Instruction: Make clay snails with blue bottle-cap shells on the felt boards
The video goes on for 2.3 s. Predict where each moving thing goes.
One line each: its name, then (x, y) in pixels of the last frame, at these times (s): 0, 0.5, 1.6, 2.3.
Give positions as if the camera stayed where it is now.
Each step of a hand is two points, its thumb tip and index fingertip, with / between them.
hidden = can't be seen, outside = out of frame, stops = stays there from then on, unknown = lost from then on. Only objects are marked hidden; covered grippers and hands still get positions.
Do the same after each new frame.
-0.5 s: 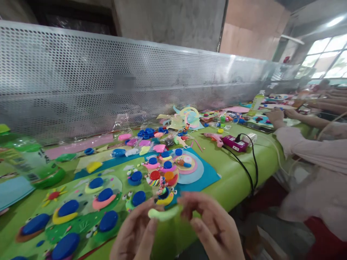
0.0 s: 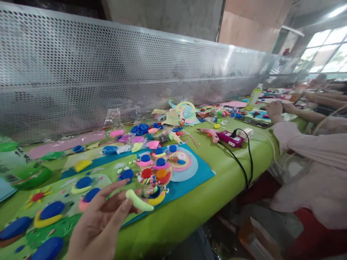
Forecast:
pale green clay strip: (139, 203) (141, 172) hidden hidden
pink hot glue gun: (211, 134) hidden hidden (213, 116)
left hand: (131, 196)/(122, 181) (139, 164)/(138, 159) (112, 165)/(112, 163) (169, 149)/(174, 143)

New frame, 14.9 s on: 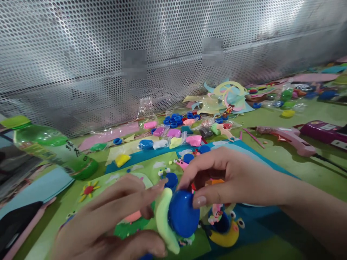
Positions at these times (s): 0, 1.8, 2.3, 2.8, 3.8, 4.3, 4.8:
pale green clay strip: (163, 223) (161, 236) (160, 212) (170, 230) (173, 235) (171, 234) (166, 234)
blue bottle cap: (184, 213) (181, 223) (183, 217) (186, 211) (185, 217) (182, 215) (179, 221)
left hand: (161, 241)/(163, 191) outside/(154, 180) unknown
right hand: (190, 210)/(180, 196) (186, 222)/(176, 202) (190, 218)/(176, 212) (186, 202)/(172, 194) (179, 211)/(169, 200) (180, 208)/(171, 198) (179, 217)/(171, 202)

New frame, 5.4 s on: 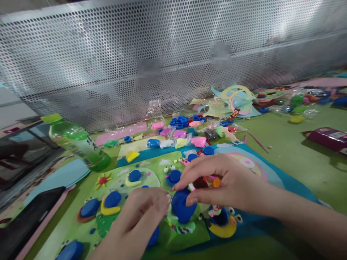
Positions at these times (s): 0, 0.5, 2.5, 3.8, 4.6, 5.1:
pale green clay strip: (172, 217) (173, 209) (206, 155) (208, 167) (266, 182) (266, 182)
blue bottle cap: (183, 204) (184, 195) (213, 149) (218, 156) (270, 175) (270, 175)
left hand: (161, 200)/(165, 198) (155, 188)/(154, 205) (181, 197)/(155, 201) outside/(120, 242) (101, 156)/(105, 168) (116, 169)/(115, 163)
right hand: (183, 204)/(174, 192) (181, 187)/(175, 183) (218, 142)/(209, 137) (219, 154)/(215, 150) (272, 164)/(267, 160) (186, 146)/(185, 143)

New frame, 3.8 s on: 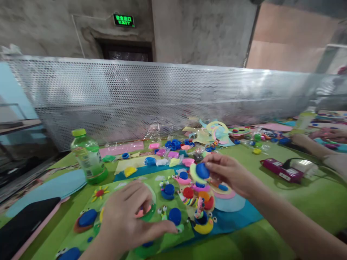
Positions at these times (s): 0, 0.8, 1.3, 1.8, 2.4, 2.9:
pale green clay strip: (196, 177) (238, 196) (238, 196) (238, 196) (238, 196) hidden
blue bottle cap: (203, 170) (240, 191) (240, 191) (240, 191) hidden hidden
clear bag of pale green clay: (175, 162) (175, 162) (175, 162) (174, 162) (165, 163) (149, 172)
left hand: (175, 221)/(144, 211) (126, 163)/(121, 174) (120, 180)/(118, 175) (132, 178)/(129, 178) (158, 185)/(151, 156) (158, 189)/(151, 161)
right hand: (202, 165)/(201, 165) (238, 180)/(237, 179) (181, 164)/(179, 162) (178, 161)/(179, 157) (161, 157)/(163, 160) (152, 181)/(153, 177)

